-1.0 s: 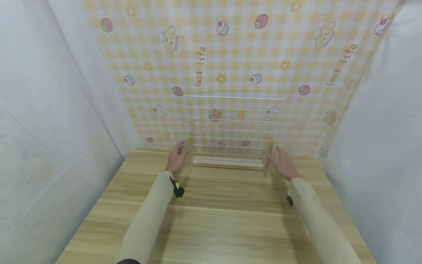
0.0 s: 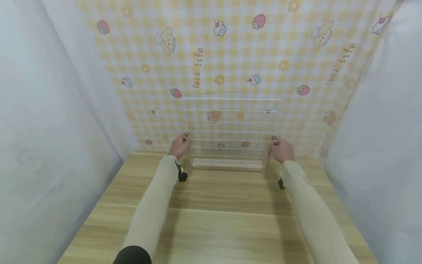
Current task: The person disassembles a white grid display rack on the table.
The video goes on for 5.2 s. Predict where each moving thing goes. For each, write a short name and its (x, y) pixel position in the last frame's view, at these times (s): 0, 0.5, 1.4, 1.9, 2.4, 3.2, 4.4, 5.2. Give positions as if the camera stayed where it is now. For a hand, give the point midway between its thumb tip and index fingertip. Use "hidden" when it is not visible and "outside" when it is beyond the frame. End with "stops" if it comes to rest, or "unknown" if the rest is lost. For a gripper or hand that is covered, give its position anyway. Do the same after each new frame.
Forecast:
white wire grid panel: (231, 132) (225, 140) (218, 147) (219, 148) (219, 148) (219, 137) (217, 111) (237, 127)
wooden rack stand: (228, 165) (224, 172) (219, 178) stops
left hand: (186, 135) (181, 151) (176, 167) stops
right hand: (270, 140) (266, 140) (250, 142) (230, 149) (229, 148) (230, 139) (235, 112) (254, 127)

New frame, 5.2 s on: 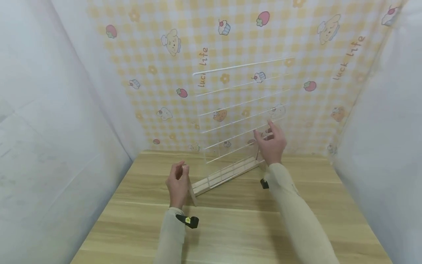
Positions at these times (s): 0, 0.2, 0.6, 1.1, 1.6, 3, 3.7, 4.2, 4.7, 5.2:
white wire grid panel: (242, 125) (251, 132) (257, 150) (265, 169) (271, 176) (273, 190) (277, 193) (278, 194) (275, 195) (274, 192)
wooden rack stand: (227, 175) (227, 175) (227, 175) (227, 176) (226, 176) (220, 177) (217, 180) (217, 181) (218, 179) (220, 177)
left hand: (183, 165) (183, 165) (183, 165) (183, 166) (183, 167) (179, 178) (180, 187) (189, 194) (201, 200) (210, 201)
right hand: (260, 125) (267, 132) (274, 146) (281, 159) (284, 166) (285, 179) (284, 180) (282, 180) (278, 182) (278, 180)

